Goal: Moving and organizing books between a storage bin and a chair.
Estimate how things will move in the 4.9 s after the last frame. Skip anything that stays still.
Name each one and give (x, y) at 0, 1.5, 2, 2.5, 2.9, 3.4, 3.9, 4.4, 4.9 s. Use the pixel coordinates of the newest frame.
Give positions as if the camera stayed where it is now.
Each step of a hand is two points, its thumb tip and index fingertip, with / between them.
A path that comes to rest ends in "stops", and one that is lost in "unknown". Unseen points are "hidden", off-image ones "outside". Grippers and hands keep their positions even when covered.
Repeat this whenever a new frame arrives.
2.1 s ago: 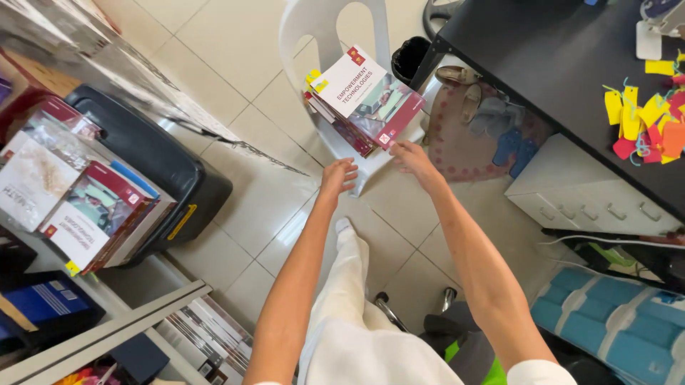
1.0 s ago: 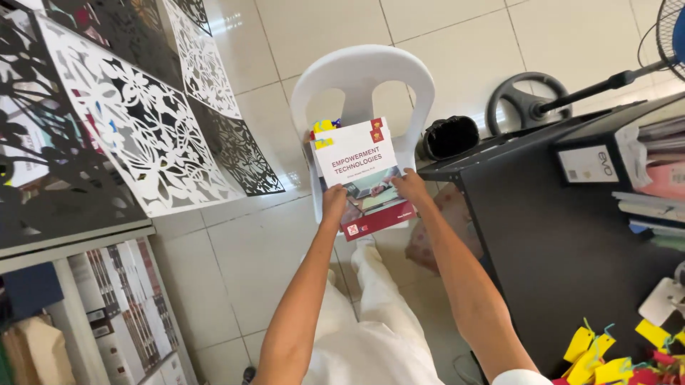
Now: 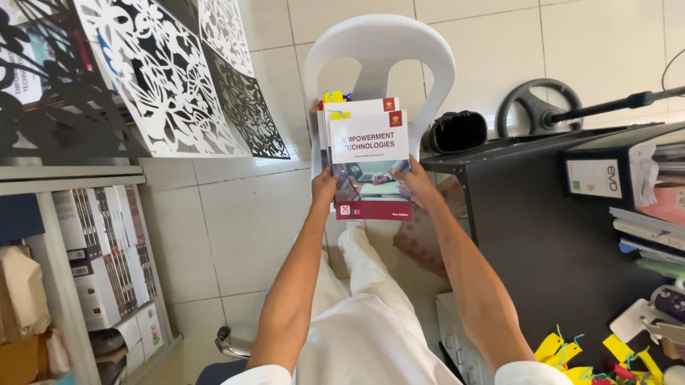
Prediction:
Empowerment Technologies textbook: (371, 166) (55, 250) outside outside outside outside outside outside outside
left hand: (335, 176)/(332, 164) (45, 256)/(23, 234) outside outside outside outside outside outside outside
right hand: (390, 172)/(394, 156) (96, 229)/(94, 203) outside outside outside outside outside outside outside

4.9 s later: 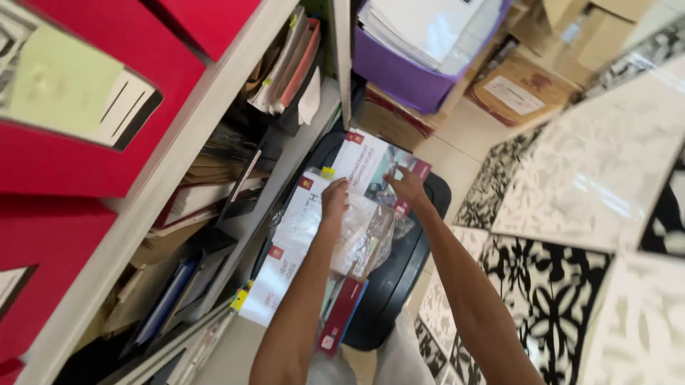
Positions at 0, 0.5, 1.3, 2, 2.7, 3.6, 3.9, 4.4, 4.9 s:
Empowerment Technologies textbook: (379, 171) (388, 150) stops
left hand: (346, 184)/(348, 179) (327, 257)/(331, 254) outside outside outside outside outside outside outside
right hand: (385, 176)/(401, 164) (389, 268)/(401, 261) outside outside outside outside outside outside outside

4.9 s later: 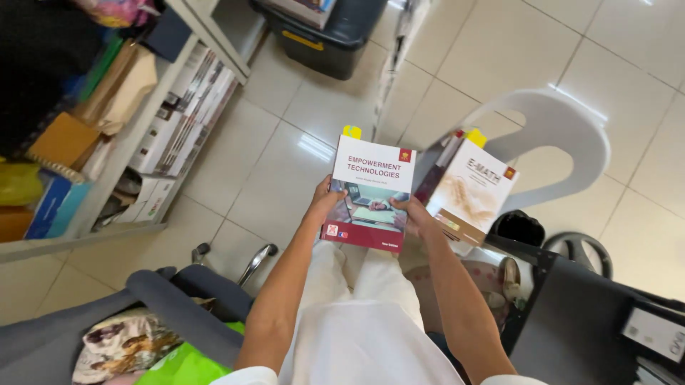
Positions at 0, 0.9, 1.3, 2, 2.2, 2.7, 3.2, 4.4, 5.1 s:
Empowerment Technologies textbook: (368, 194) (297, 67) outside outside outside outside outside outside outside
left hand: (346, 192)/(344, 176) (261, 50)/(259, 35) outside outside outside outside outside (357, 113)/(363, 118) (419, 172)/(419, 176)
right hand: (391, 199)/(390, 191) (305, 49)/(308, 44) outside outside outside outside outside (384, 148)/(388, 131) (462, 216)/(467, 217)

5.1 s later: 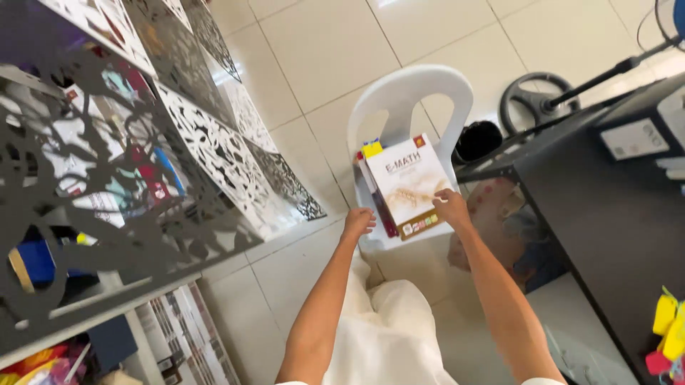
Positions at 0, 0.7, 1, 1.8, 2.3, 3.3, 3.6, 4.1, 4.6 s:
E-Math textbook: (412, 186) (435, 165) (431, 151) (387, 172) (290, 257) (136, 206) (72, 156) outside (16, 25)
left hand: (371, 211)/(374, 211) (419, 170)/(408, 177) (410, 173)/(403, 172) (376, 190)/(356, 179) (275, 279)/(267, 255) (99, 237)/(85, 237) (62, 186)/(63, 184) (19, 87)/(13, 86) (5, 42)/(17, 52)
right hand: (434, 202)/(438, 196) (450, 162)/(458, 146) (446, 146)/(453, 135) (400, 147)/(400, 144) (308, 228)/(305, 228) (139, 183)/(142, 176) (40, 131)/(52, 118) outside outside

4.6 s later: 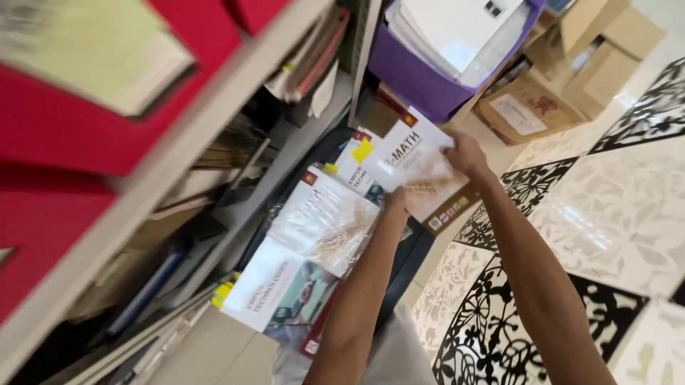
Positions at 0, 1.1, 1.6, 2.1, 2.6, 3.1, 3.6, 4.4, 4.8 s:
E-Math textbook: (424, 172) (398, 164) (400, 164) (394, 163) (403, 173) (409, 247) stops
left hand: (405, 194)/(395, 190) (364, 145)/(362, 141) (365, 144)/(364, 141) (371, 139)/(365, 134) (375, 150)/(360, 139) (351, 320)/(350, 289) outside outside outside
right hand: (443, 151)/(443, 131) (428, 174)/(452, 170) (429, 184)/(433, 181) (422, 180)/(423, 192) (433, 190)/(432, 194) (441, 368)/(438, 356) outside outside outside

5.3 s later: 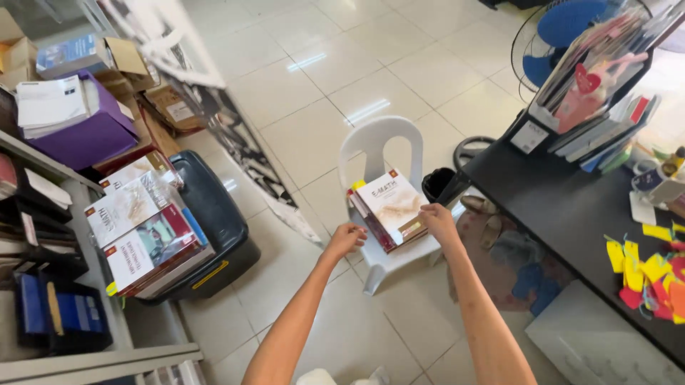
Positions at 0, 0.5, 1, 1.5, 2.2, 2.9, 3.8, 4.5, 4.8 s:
E-Math textbook: (396, 205) (409, 180) (431, 170) (430, 170) (428, 168) (433, 164) (383, 250) (290, 237) (261, 218)
left hand: (361, 231)/(365, 232) (380, 184)/(384, 184) (414, 180)/(412, 181) (421, 167)/(412, 174) (423, 161)/(406, 172) (429, 154)/(417, 154) (379, 257)/(364, 256) (265, 262)/(265, 261) (237, 238)/(238, 235)
right hand: (421, 210)/(421, 206) (433, 153)/(433, 152) (445, 142)/(447, 143) (445, 161)/(448, 152) (443, 162)/(450, 150) (441, 154)/(447, 153) (387, 233)/(381, 238) (283, 221)/(286, 221) (250, 202)/(251, 200)

